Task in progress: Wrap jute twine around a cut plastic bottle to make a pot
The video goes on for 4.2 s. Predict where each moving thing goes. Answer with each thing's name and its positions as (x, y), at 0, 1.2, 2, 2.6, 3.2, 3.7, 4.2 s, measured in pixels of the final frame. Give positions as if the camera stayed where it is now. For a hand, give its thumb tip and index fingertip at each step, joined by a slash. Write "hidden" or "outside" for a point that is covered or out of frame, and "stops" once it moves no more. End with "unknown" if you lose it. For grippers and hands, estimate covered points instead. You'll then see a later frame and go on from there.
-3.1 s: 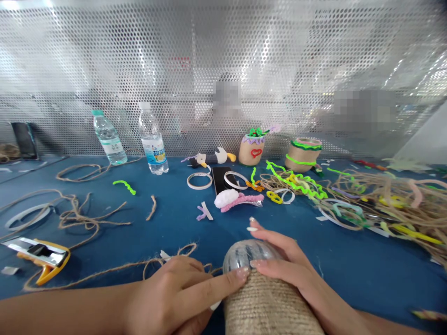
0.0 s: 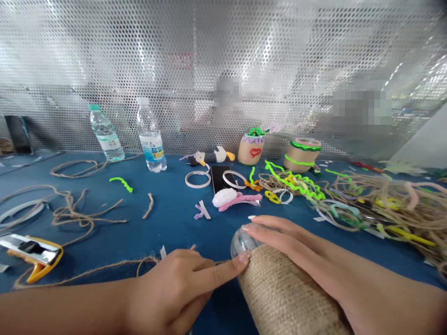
twine-wrapped cut plastic bottle: (283, 287) (260, 296) (271, 294) (288, 292) (281, 288) (254, 291) (258, 287)
left hand: (213, 285)/(250, 256) (219, 314)/(254, 265) (217, 311)/(256, 265) (215, 306)/(250, 269) (209, 294)/(248, 262) (201, 308)/(236, 267) (206, 313)/(236, 265)
right hand: outside/(255, 228) (302, 302)/(248, 270) (293, 304)/(250, 259) outside/(256, 252) outside/(251, 236) outside/(238, 244) (280, 328)/(242, 237)

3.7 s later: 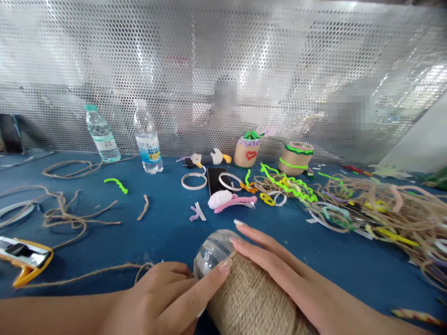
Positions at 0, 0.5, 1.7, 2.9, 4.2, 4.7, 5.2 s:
twine-wrapped cut plastic bottle: (246, 290) (250, 287) (264, 285) (263, 283) hidden hidden (267, 300)
long jute twine strand: (94, 272) (92, 272) (94, 274) (89, 279) hidden hidden (89, 290)
left hand: (193, 308)/(228, 266) (198, 313)/(228, 264) (208, 305)/(241, 257) (207, 296)/(236, 253) unknown
right hand: outside/(232, 245) (271, 327)/(236, 238) (305, 331)/(258, 238) (278, 315)/(242, 237) unknown

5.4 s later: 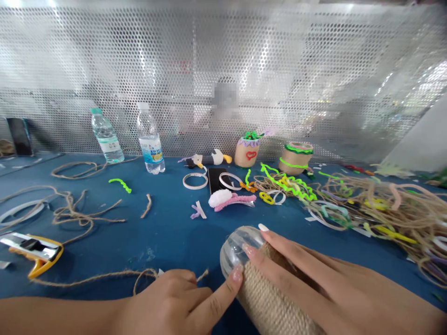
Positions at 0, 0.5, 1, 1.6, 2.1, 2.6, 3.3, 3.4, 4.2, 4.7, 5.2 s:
twine-wrapped cut plastic bottle: (267, 287) (271, 285) (255, 293) (267, 285) (271, 280) (269, 274) (267, 249) (270, 254) (235, 222) (227, 242) (237, 262)
long jute twine strand: (101, 275) (100, 284) (96, 282) (97, 280) (99, 276) (102, 277) (103, 274) (101, 273) (31, 308) (70, 282) (68, 288)
left hand: (217, 312)/(246, 272) (216, 306)/(242, 252) (210, 311)/(239, 259) (213, 305)/(244, 260) (215, 302)/(246, 259) (208, 298)/(241, 264) (217, 274)/(246, 245) (219, 273)/(245, 244) (200, 227)/(206, 220) (209, 230)/(209, 219) (212, 236)/(210, 227)
right hand: (301, 289)/(250, 251) (277, 303)/(248, 235) (269, 317)/(236, 247) (280, 277)/(251, 232) (280, 271)/(247, 226) (284, 289)/(242, 242) (262, 287)/(259, 223) (258, 287)/(267, 222) (219, 232)/(258, 195) (214, 263)/(248, 206) (230, 269)/(233, 212)

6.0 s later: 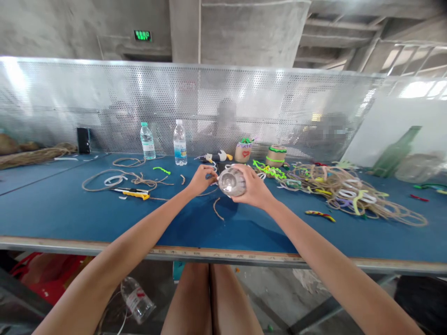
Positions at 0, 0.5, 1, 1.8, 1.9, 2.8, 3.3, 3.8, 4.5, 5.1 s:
twine-wrapped cut plastic bottle: (233, 181) (244, 173) (298, 154) (239, 176) (240, 175) (249, 169) (242, 177) (239, 178) (238, 179) (230, 188)
long jute twine strand: (164, 199) (186, 197) (191, 191) (263, 158) (262, 157) (229, 170) (226, 168) (247, 203) stops
left hand: (219, 176)/(217, 174) (199, 177)/(197, 177) (161, 171)/(157, 173) (261, 151)/(271, 146) (258, 153)/(263, 148) (226, 166)/(222, 170) (222, 162)/(221, 163) (222, 164)/(219, 159) (231, 160)/(240, 174) (240, 184)/(233, 167)
right hand: (231, 195)/(231, 169) (239, 183)/(239, 163) (281, 161)/(312, 141) (240, 183)/(232, 171) (241, 182)/(234, 169) (240, 178)/(255, 156) (239, 179)/(244, 161) (232, 185)/(243, 163) (230, 191)/(246, 165) (241, 176)/(241, 160)

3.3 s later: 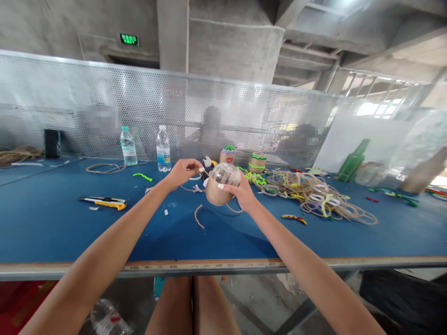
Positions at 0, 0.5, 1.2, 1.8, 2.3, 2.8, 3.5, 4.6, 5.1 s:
twine-wrapped cut plastic bottle: (222, 184) (218, 185) (218, 186) (210, 196) (217, 197) (205, 188) (217, 194) (215, 193) (214, 193)
long jute twine strand: (207, 175) (228, 210) (228, 210) (228, 209) (244, 203) (254, 199) (267, 189) (258, 187) (255, 185)
left hand: (204, 170)/(202, 170) (203, 171)/(201, 167) (212, 168)/(221, 182) (220, 191)/(215, 174) (228, 205)/(224, 173) (212, 182)/(201, 168) (220, 181)/(212, 180) (217, 182)/(216, 179) (208, 190)/(215, 180)
right hand: (219, 186)/(225, 168) (212, 192)/(223, 170) (210, 199)/(224, 173) (221, 184)/(221, 168) (247, 165)/(241, 159) (293, 183)/(299, 183) (225, 185)/(220, 182) (220, 186)/(231, 193) (219, 187)/(230, 194)

